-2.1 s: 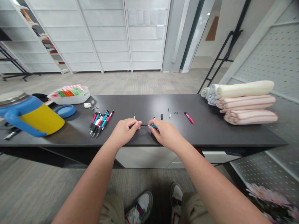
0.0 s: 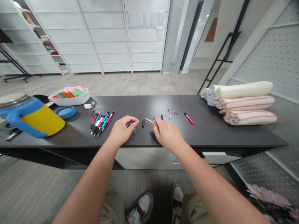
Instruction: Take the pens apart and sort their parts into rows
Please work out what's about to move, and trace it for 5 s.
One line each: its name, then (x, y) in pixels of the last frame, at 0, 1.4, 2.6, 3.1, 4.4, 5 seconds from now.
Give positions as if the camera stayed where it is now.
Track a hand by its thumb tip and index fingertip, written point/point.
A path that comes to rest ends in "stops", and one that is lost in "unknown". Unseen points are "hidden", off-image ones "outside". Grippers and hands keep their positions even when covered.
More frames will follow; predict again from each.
white ink refill: (149, 120) (145, 118) (145, 119) (144, 120) (146, 118) (142, 119)
black pen: (129, 124) (138, 126) (138, 127) (139, 127) (135, 124) (125, 113)
left hand: (138, 122)/(138, 123) (142, 127)/(143, 125) (141, 127)/(143, 124) (142, 129)/(145, 124) (137, 124)/(135, 124) (129, 116)/(129, 114)
right hand: (155, 125)/(154, 126) (149, 123)/(150, 123) (148, 124)/(149, 123) (148, 124)/(149, 124) (147, 122)/(150, 122) (146, 122)/(146, 123)

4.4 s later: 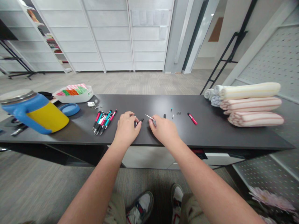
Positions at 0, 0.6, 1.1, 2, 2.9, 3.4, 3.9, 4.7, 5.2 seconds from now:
teal pen barrel: (154, 123) (153, 122) (152, 126) (153, 124) (151, 124) (152, 121) (161, 118) (176, 119) (178, 121)
white ink refill: (149, 117) (146, 118) (144, 122) (134, 121) (137, 124) stops
black pen: (138, 123) (128, 112) (137, 117) (128, 125) (131, 120) stops
left hand: (140, 122)/(138, 123) (132, 114)/(133, 112) (142, 122)/(143, 121) (131, 126)/(130, 130) (138, 121)/(137, 123) (138, 122)/(135, 124) (137, 119)/(135, 123) stops
right hand: (151, 121)/(153, 122) (150, 121)/(150, 122) (147, 124)/(147, 124) (149, 123)/(149, 125) (148, 126)/(147, 122) (151, 123)/(149, 119) (160, 112)/(160, 114) (175, 122)/(175, 120) (176, 122)/(177, 125)

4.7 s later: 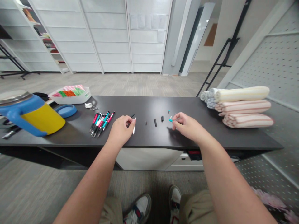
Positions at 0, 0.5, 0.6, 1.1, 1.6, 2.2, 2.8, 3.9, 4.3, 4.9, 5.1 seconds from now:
teal pen barrel: (173, 121) (176, 123) (176, 122) (186, 111) (180, 123) (175, 119) (173, 118) (176, 119) (177, 117) (197, 115) (195, 118)
tiny white pen clicker part: hidden (171, 129) (171, 129) (171, 129) (171, 130) (168, 124) (167, 122) stops
right hand: (172, 124)/(172, 122) (173, 124)/(174, 126) (173, 123)/(174, 126) (182, 110)/(182, 116) (173, 129)/(176, 128) (169, 122)/(172, 124) (168, 121)/(171, 122) (172, 121)/(175, 122) (171, 117)/(173, 116) (197, 116)/(197, 117) (196, 119)/(197, 119)

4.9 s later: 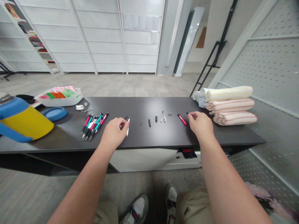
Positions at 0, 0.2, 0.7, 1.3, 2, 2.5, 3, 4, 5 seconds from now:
black pen: (123, 123) (123, 123) (123, 122) (123, 122) (123, 123) (123, 123) (123, 123) (138, 130) (142, 130)
left hand: (128, 123)/(126, 127) (129, 123)/(126, 127) (128, 122)/(126, 126) (128, 123)/(126, 126) (128, 123)/(127, 127) (128, 123)/(126, 127) (128, 123)/(126, 127) (142, 134)/(136, 138) (143, 134)/(140, 134)
right hand: (189, 115)/(189, 116) (189, 118)/(190, 119) (188, 119)/(188, 120) (178, 114)/(176, 115) (154, 123)/(153, 122) (153, 124)/(154, 122) (152, 124)/(152, 127) (146, 130)/(145, 129) (144, 127)/(150, 137)

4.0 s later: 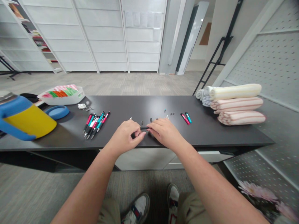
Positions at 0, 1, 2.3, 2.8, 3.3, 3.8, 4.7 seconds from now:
black pen: (140, 129) (144, 129) (144, 130) (148, 131) (148, 137) stops
left hand: (144, 133)/(138, 137) (146, 133)/(142, 133) (144, 134)/(141, 135) (149, 134)/(144, 136) (148, 138)/(143, 148) (147, 141)/(141, 155) (142, 151)/(136, 158)
right hand: (148, 130)/(147, 128) (146, 126)/(152, 136) (149, 126)/(158, 134) (148, 126)/(151, 136) (147, 129)/(156, 137) (147, 131)/(156, 141) (148, 127)/(157, 138)

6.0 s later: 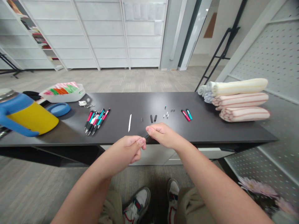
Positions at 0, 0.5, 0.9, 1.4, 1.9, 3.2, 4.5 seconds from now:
black pen: (146, 138) (136, 132) (135, 124) (130, 115) (136, 122) stops
slim black pen section: hidden (158, 117) (154, 109) (147, 117) (145, 123) (141, 130) (148, 121)
left hand: (145, 141)/(144, 152) (135, 135)/(135, 145) (136, 126)/(138, 126) (133, 118)/(135, 117) (136, 125)/(141, 122) (138, 127)/(140, 127) (139, 126)/(141, 125)
right hand: (146, 129)/(156, 137) (162, 111)/(163, 122) (158, 112)/(156, 115) (150, 120)/(151, 121) (148, 125)/(148, 124) (144, 136)/(141, 132) (147, 128)/(146, 128)

